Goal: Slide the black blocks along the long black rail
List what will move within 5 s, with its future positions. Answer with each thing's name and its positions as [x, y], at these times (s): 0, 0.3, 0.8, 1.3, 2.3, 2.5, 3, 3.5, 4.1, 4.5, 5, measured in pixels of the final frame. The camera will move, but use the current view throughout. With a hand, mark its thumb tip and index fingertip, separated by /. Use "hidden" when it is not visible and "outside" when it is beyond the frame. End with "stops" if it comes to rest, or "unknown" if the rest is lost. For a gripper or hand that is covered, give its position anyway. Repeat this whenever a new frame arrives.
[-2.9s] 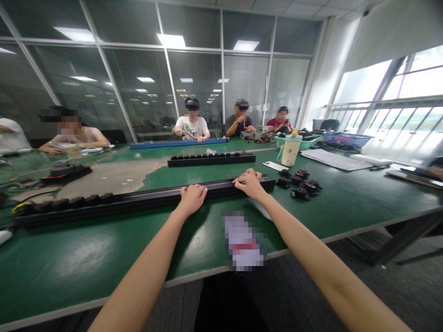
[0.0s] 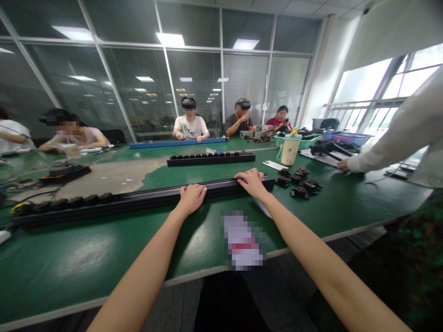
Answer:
small black block: [240, 176] [240, 176] [241, 175] [242, 175] [244, 177] [244, 177] [245, 176] [247, 176] stops
right hand: [239, 179]/[235, 179] [239, 179]/[235, 179] [240, 179]/[235, 179] [241, 178]/[236, 179] [239, 179]/[242, 177] [240, 179]/[242, 178] [241, 178]/[242, 179] [243, 178]/[244, 178] [245, 178]/[246, 177] stops

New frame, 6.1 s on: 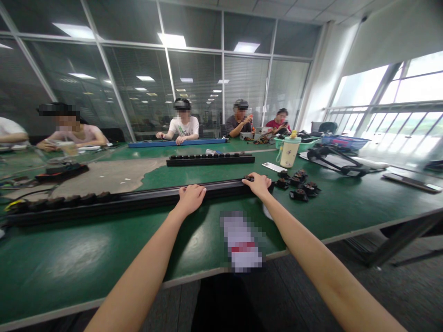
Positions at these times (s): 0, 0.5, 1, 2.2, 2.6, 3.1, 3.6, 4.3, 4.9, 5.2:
small black block: [250, 178] [251, 178] [251, 177] [254, 176] [255, 176] [257, 176] [260, 176] stops
right hand: [243, 180]/[249, 177] [245, 180]/[250, 177] [245, 179]/[249, 178] [248, 178]/[252, 177] [249, 179]/[252, 177] [251, 178]/[254, 177] [255, 178]/[259, 176] [254, 179]/[262, 178] stops

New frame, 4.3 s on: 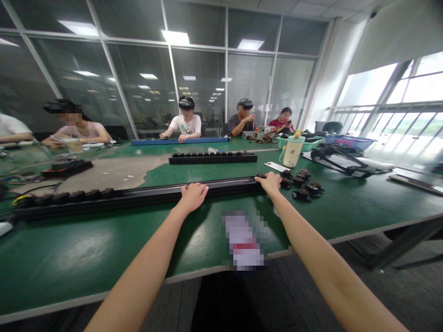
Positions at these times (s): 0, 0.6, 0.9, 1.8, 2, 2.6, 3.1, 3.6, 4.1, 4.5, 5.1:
small black block: [262, 176] [263, 176] [263, 176] [266, 175] [266, 175] [267, 174] [269, 175] [269, 175] [271, 174] [272, 175] [274, 175]
right hand: [256, 178]/[264, 177] [258, 178]/[264, 178] [258, 178]/[264, 178] [261, 178]/[269, 177] [262, 178]/[270, 177] [262, 178]/[270, 177] [264, 178]/[271, 176] [265, 178]/[271, 176] [267, 177]/[272, 176] stops

